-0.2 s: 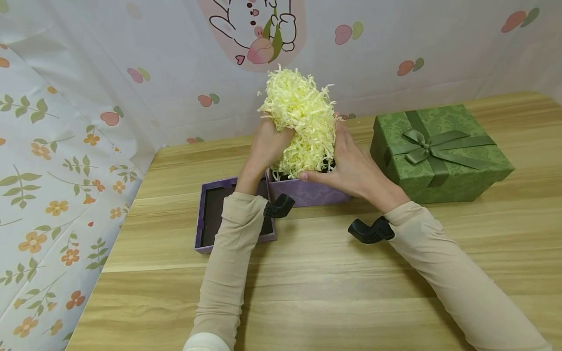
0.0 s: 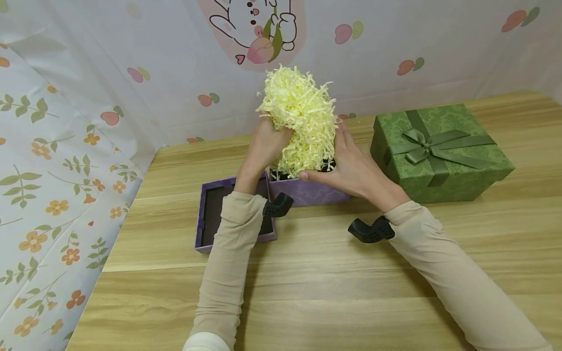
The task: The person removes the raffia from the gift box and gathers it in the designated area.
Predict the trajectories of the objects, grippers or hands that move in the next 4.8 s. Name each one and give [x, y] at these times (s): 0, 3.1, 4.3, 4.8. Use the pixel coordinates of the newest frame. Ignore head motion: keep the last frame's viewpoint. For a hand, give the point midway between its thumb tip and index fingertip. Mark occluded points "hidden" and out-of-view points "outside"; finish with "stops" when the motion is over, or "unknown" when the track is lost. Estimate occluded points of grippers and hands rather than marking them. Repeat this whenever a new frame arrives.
yellow raffia bunch: [300, 119] [251, 116] hidden hidden
left hand: [296, 111] [236, 112] unknown

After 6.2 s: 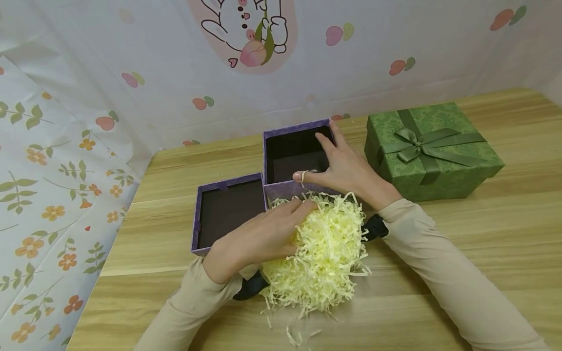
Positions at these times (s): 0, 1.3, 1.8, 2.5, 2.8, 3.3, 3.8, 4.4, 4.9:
yellow raffia bunch: [316, 253] [343, 271] stops
left hand: [308, 227] [300, 220] [276, 209] [267, 215] [270, 217] [315, 241] [413, 142] [398, 143] [397, 136]
right hand: [310, 152] [316, 158] [303, 178] [350, 208] [418, 181] [472, 134] [477, 124] [473, 121] [475, 119]

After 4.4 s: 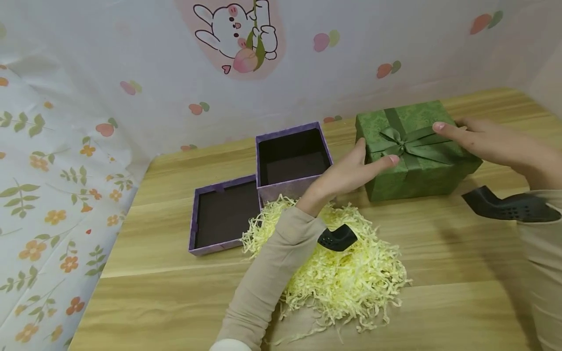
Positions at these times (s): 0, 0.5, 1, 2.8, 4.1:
green box lid with bow: [414, 139] [413, 135] [411, 126] [540, 111] [523, 154]
left hand: [382, 142] [381, 136] [378, 127] [372, 129] [377, 142]
right hand: [454, 121] [456, 118] [457, 107] [561, 90] [465, 148]

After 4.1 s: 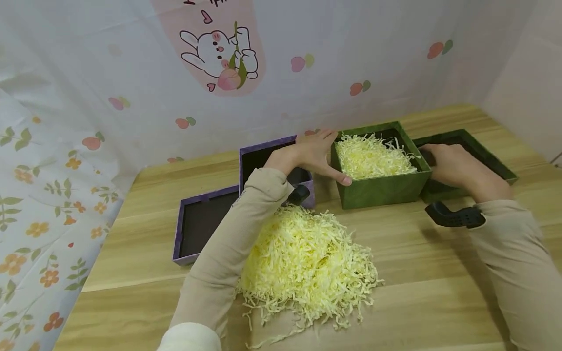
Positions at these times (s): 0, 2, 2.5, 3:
green box lid with bow: [467, 161] [442, 168] [442, 168] hidden
yellow raffia bunch: [373, 157] [365, 156] [415, 132] hidden
right hand: [426, 157] [375, 146] [433, 115] unknown

